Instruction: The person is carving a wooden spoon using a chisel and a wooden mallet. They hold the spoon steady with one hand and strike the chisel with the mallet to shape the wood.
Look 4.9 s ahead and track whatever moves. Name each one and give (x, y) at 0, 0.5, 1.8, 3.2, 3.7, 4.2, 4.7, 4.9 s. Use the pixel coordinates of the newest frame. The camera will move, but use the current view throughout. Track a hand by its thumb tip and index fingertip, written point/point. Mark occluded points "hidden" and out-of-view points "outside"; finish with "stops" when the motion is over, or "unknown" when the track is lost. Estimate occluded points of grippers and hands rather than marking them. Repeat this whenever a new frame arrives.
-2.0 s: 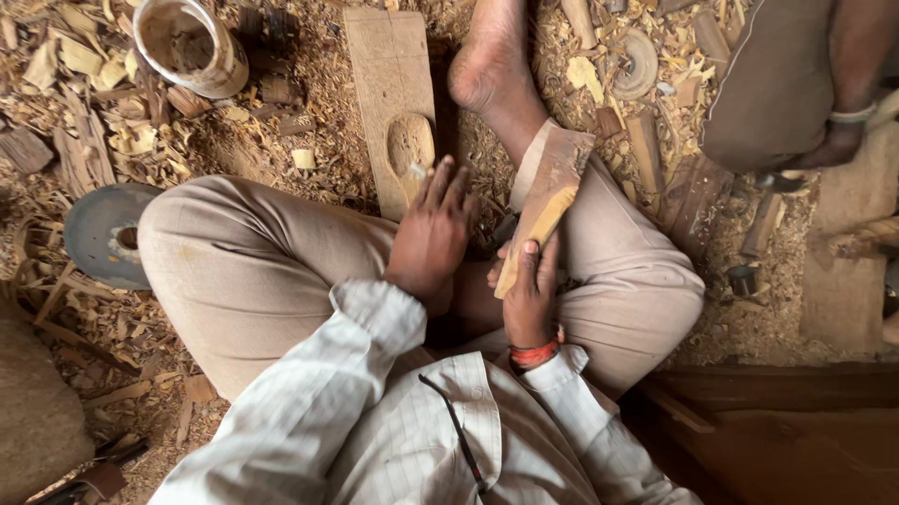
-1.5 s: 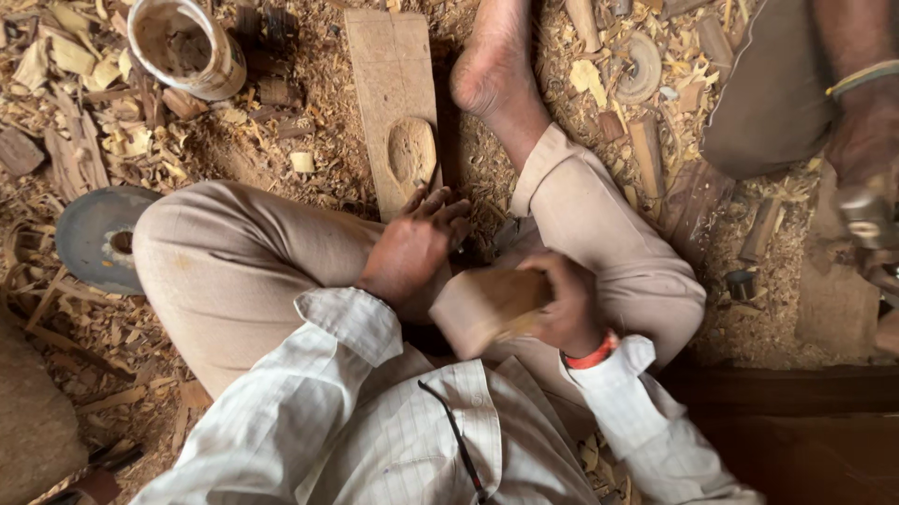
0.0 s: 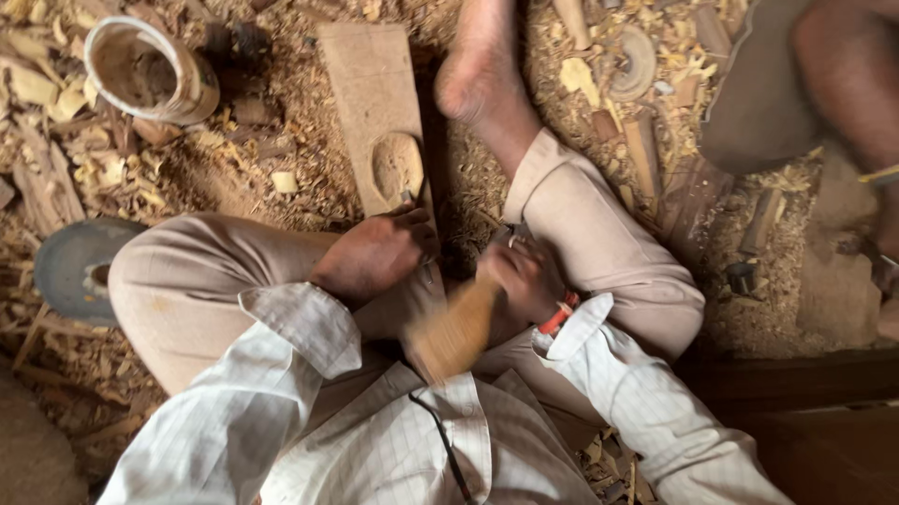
wooden mallet: (457, 327) (448, 331) (440, 299) (457, 301) (458, 337) (449, 329) (435, 305) (435, 292)
right hand: (493, 278)/(489, 267) (481, 285)/(483, 273) (483, 276)/(483, 264) (498, 269)/(495, 256) (484, 282)/(486, 271) (465, 298)/(478, 271) (472, 288)/(483, 268) (483, 276)/(486, 262)

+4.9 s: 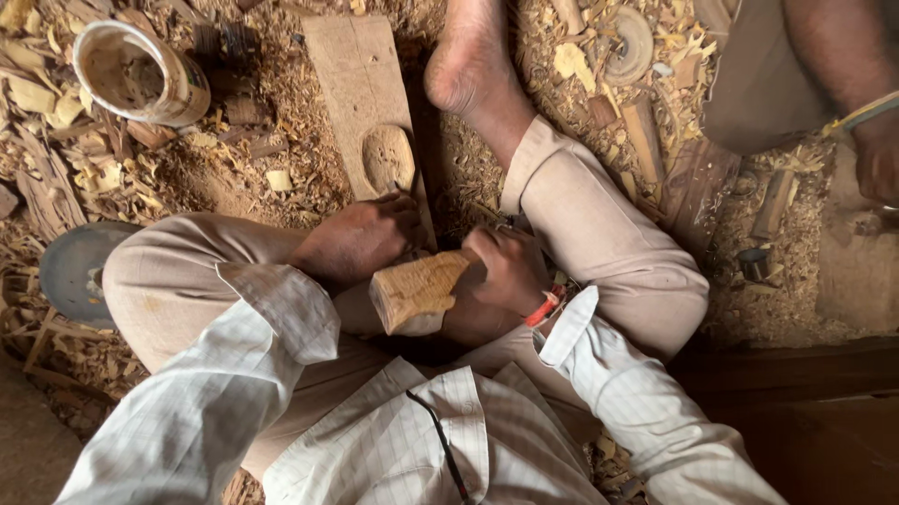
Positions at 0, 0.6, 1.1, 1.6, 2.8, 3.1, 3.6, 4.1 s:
wooden mallet: (424, 288) (433, 296) (438, 288) (442, 278) (442, 310) (433, 279) (449, 298) (434, 293)
left hand: (404, 245)/(415, 236) (400, 243)/(409, 233) (397, 241)/(406, 232) (396, 241)/(404, 230) (388, 249)/(377, 248) (387, 242)/(380, 238) (386, 250)/(381, 248) (394, 257)/(399, 248)
right hand: (473, 270)/(475, 256) (481, 262)/(477, 255) (488, 257)/(481, 250) (495, 258)/(485, 248) (478, 262)/(475, 251) (485, 256)/(480, 246) (477, 262)/(483, 248) (473, 270)/(482, 254)

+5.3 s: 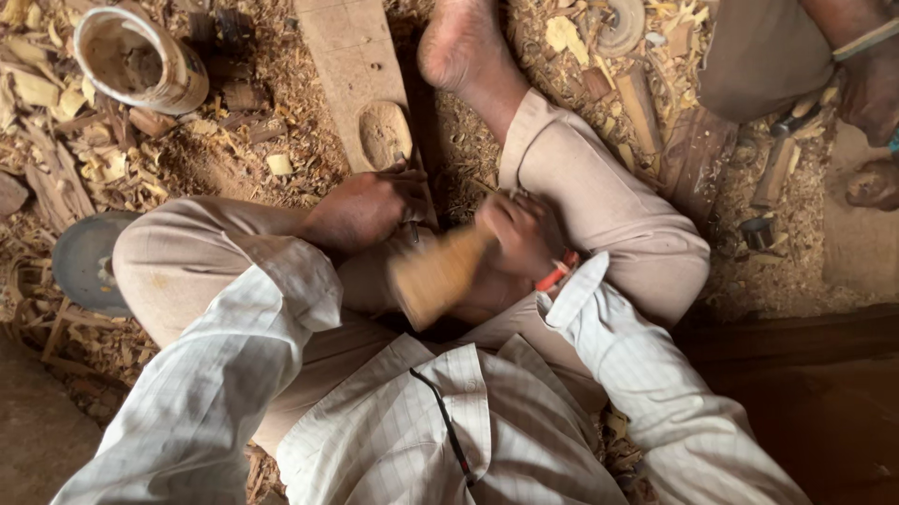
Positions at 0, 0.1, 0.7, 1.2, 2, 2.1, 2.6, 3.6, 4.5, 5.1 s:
wooden mallet: (444, 272) (439, 262) (452, 267) (449, 280) (452, 247) (453, 259) (459, 270) (453, 251) (452, 264) (447, 234)
small metal chisel: (405, 170) (402, 171) (407, 161) (405, 172) (402, 161) (401, 159) (401, 169) (401, 158) (398, 160) (391, 155)
left hand: (390, 224)/(392, 222) (395, 220)/(400, 219) (399, 217)/(410, 217) (403, 213)/(420, 211) (392, 215)/(387, 217) (398, 210)/(395, 209) (405, 219)/(414, 210) (409, 207)/(418, 197) (411, 206)/(420, 201) (410, 202)/(415, 196)
right hand: (489, 235)/(487, 222) (487, 232)/(486, 219) (495, 223)/(494, 217) (487, 222)/(484, 215) (504, 217)/(496, 205) (501, 216)/(497, 208) (497, 217)/(498, 209) (498, 213)/(492, 201) (487, 219)/(488, 209) (494, 212)/(488, 200)

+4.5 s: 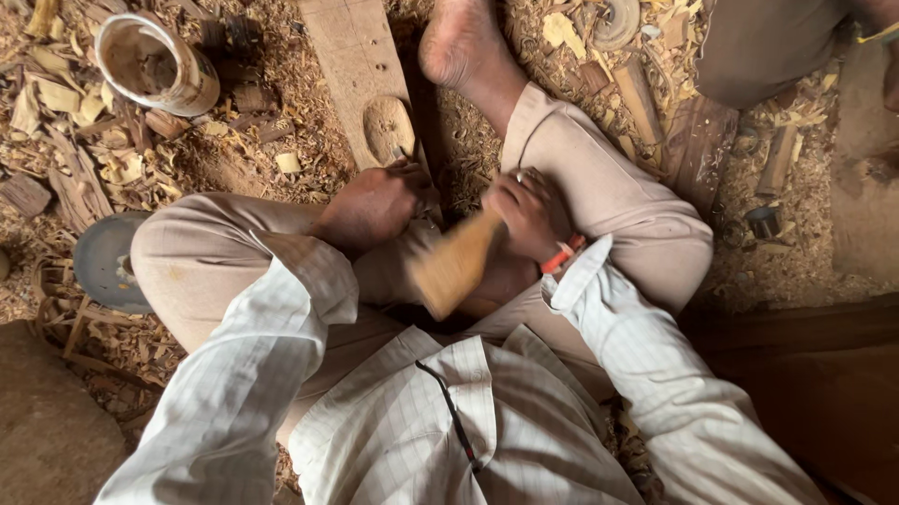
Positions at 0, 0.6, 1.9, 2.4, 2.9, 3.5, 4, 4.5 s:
wooden mallet: (458, 260) (453, 231) (464, 253) (455, 248) (452, 239) (453, 252) (457, 253) (459, 276)
left hand: (417, 204)/(427, 199) (417, 200)/(421, 194) (407, 201)/(404, 195) (399, 199)/(395, 191) (400, 209)/(400, 203) stops

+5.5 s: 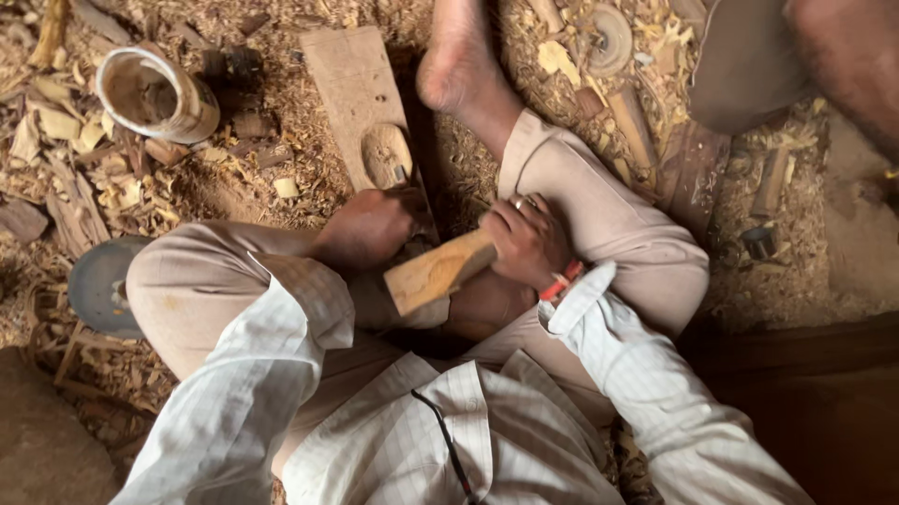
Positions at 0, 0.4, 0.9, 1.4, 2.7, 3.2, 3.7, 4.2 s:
wooden mallet: (444, 269) (462, 286) (467, 271) (453, 258) (467, 284) (502, 136) (502, 82) (428, 76)
small metal chisel: (402, 180) (406, 165) (410, 180) (407, 173) (407, 169) (343, 127) (386, 93) (389, 95)
left hand: (401, 229)/(396, 226) (401, 228)/(396, 225) (404, 229)/(399, 225) (410, 226)/(411, 222) (399, 216)/(408, 209) (340, 100)/(331, 78) (385, 94)/(385, 83) (390, 115)/(380, 92)
right hand: (496, 238)/(493, 227) (500, 230)/(493, 215) (500, 225)/(505, 219) (498, 227)/(492, 216) (498, 232)/(494, 219) (501, 190)/(520, 163) (503, 101)/(521, 40) (426, 71)/(434, 76)

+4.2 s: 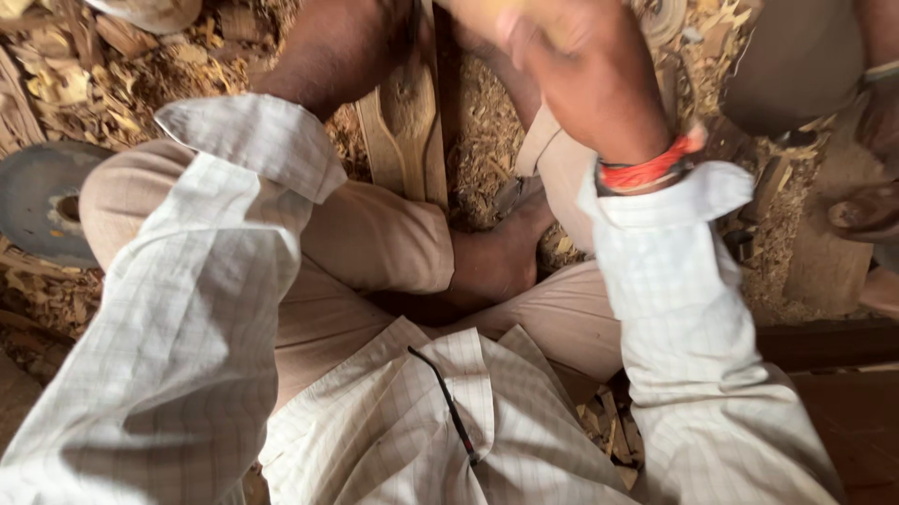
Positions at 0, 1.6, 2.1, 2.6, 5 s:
wooden mallet: (513, 14) (559, 27) (524, 29) (523, 33) (542, 31)
right hand: (518, 6)/(515, 16) (542, 10)/(538, 36) (531, 17)/(524, 21) (527, 38)/(536, 12) (525, 23)/(529, 14)

